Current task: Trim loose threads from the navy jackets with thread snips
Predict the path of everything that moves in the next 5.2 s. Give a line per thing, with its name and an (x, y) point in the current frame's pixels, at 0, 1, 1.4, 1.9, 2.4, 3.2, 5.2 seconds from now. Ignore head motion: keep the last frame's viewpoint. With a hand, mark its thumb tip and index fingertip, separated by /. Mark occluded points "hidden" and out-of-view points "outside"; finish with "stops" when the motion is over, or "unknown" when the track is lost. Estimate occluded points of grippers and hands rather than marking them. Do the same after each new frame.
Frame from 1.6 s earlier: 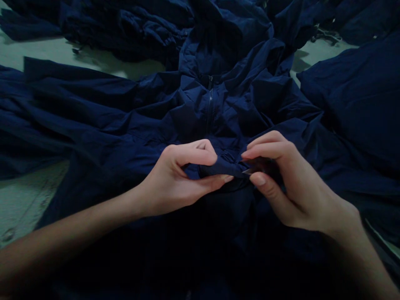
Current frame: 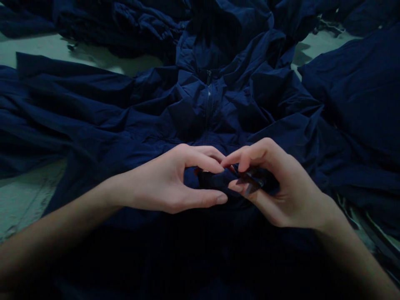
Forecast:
navy hooded zip jacket: (209, 146) (206, 148) (206, 149) (206, 149) (207, 150) (212, 155) (200, 169)
thread snips: (251, 179) (266, 155) (248, 178) (246, 182) (252, 174) (296, 175) hidden
left hand: (228, 202)/(234, 196) (238, 205)/(234, 207) (239, 203)/(233, 202) (240, 204)/(234, 204) (238, 203)/(233, 201) (218, 213)/(204, 208) (210, 151)/(211, 136)
right hand: (230, 188)/(239, 173) (263, 164)/(251, 160) (241, 192)/(235, 178) (239, 191)/(233, 188) (236, 189)/(240, 174) (266, 183)/(282, 184) unknown

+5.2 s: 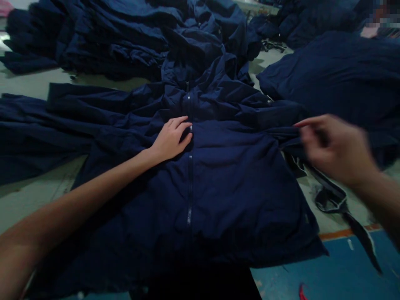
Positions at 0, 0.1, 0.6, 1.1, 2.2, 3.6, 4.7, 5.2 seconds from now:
navy hooded zip jacket: (191, 158) (194, 166) (195, 165) (195, 158) stops
thread snips: hidden (247, 180) (244, 186) (244, 185) (289, 167) (269, 161) (267, 163) (153, 203)
left hand: (194, 136)/(194, 127) (194, 153)/(197, 146) (188, 232)/(201, 207) (191, 282)/(203, 250) unknown

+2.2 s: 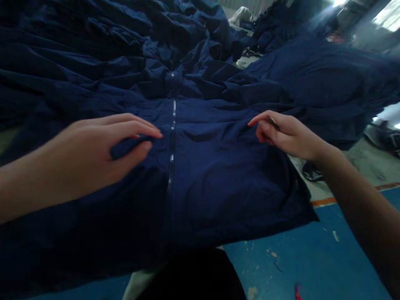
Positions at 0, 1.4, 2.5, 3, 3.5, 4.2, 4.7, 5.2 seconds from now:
navy hooded zip jacket: (173, 142) (173, 142) (173, 142) (173, 142) (153, 130) (131, 131) (106, 135) (89, 119)
thread snips: (273, 123) (255, 132) (252, 137) (116, 165) (122, 162) (125, 158) (126, 159) (118, 170)
right hand: (256, 121)/(249, 126) (244, 133)/(240, 134) (242, 140)/(238, 138) (110, 163)/(97, 164) (121, 164)/(97, 151) (122, 160)/(105, 154) (124, 161)/(106, 155) (118, 165)/(96, 166)

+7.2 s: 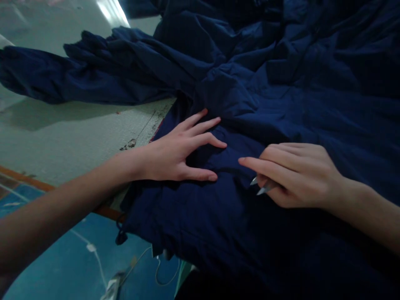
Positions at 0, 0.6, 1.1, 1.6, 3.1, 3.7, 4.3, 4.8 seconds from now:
navy hooded zip jacket: (303, 129) (327, 154) (327, 154) (342, 129) (306, 123) (299, 126) stops
thread snips: (266, 184) outside hidden hidden outside outside outside outside
left hand: (214, 181)/(224, 148) (239, 191)/(269, 185) (269, 291)/(321, 259) outside (368, 187)/(356, 197) (364, 185)/(342, 197) (355, 190)/(347, 198) (351, 190)/(344, 199)
right hand: (260, 171)/(243, 165) outside unknown

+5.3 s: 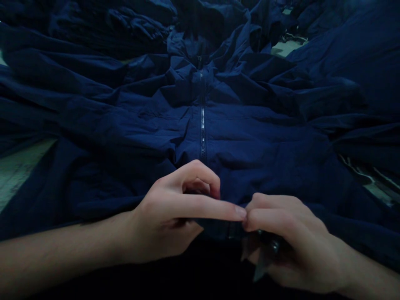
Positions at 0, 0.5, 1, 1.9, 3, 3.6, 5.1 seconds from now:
thread snips: (266, 250) (280, 244) (254, 203) (252, 203) (260, 193) (251, 202) (243, 215)
left hand: (211, 210)/(237, 217) (228, 227)/(231, 212) (223, 216)/(234, 207) (223, 215)/(230, 205) (225, 217)/(232, 206) (225, 219)/(236, 201) (232, 247)/(226, 219)
right hand: (252, 239)/(247, 245) (256, 239)/(253, 235) (253, 209)/(239, 194) (250, 205)/(237, 191) (254, 196)/(244, 191) (253, 200)/(237, 199) (249, 216)/(232, 209)

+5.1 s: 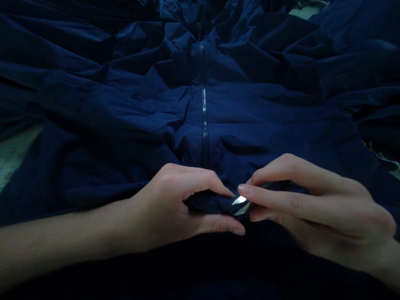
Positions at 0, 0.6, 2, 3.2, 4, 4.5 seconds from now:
thread snips: (250, 203) (250, 202) (272, 203) (279, 188) (259, 191) (260, 191)
left hand: (236, 235)/(230, 207) (235, 225)/(231, 206) (246, 220)/(211, 217) (232, 214)/(247, 222) (233, 214)/(238, 223) (232, 213)/(238, 220)
right hand: (256, 204)/(238, 196) (255, 204)/(236, 195) (248, 227)/(246, 203) (251, 196)/(259, 198) (258, 197)/(243, 181) (259, 196)/(242, 177)

